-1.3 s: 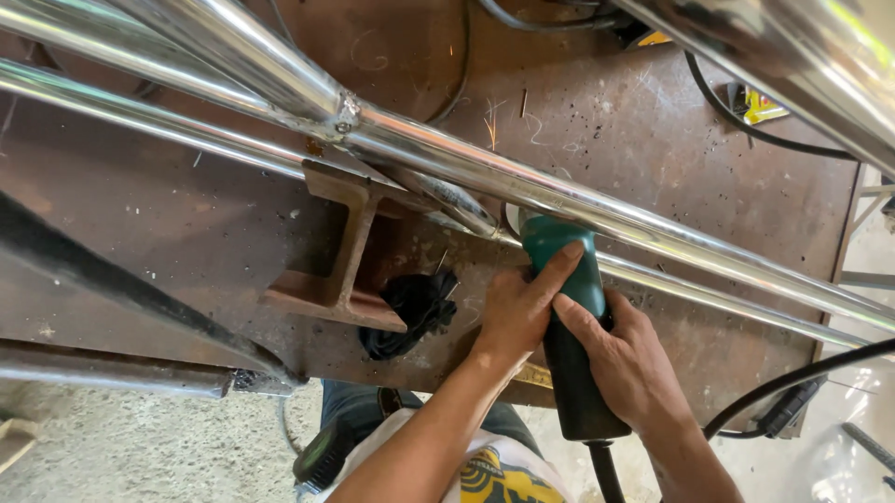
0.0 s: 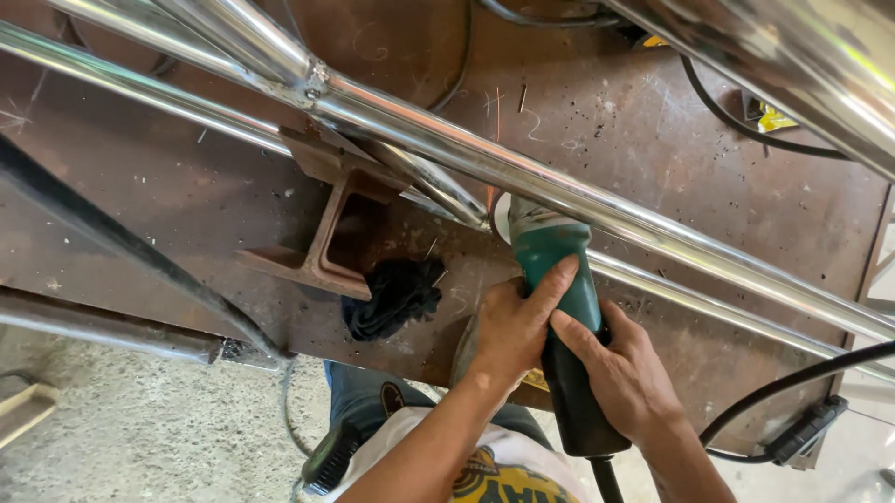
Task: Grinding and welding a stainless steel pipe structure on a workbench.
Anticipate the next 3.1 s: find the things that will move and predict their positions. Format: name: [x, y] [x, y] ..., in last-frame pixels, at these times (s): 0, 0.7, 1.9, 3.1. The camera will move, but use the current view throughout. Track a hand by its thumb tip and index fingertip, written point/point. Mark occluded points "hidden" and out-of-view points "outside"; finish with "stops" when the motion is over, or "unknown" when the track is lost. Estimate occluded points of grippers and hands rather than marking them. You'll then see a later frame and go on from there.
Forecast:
green and black angle grinder: [566, 313] [580, 308] [564, 307] [553, 301]
left hand: [568, 270]/[559, 308] [585, 280]/[577, 310] [572, 305]/[569, 303] [563, 308]/[561, 311]
right hand: [562, 318]/[566, 319] [583, 326]/[589, 304] [583, 344]/[583, 312] [582, 345]/[579, 304]

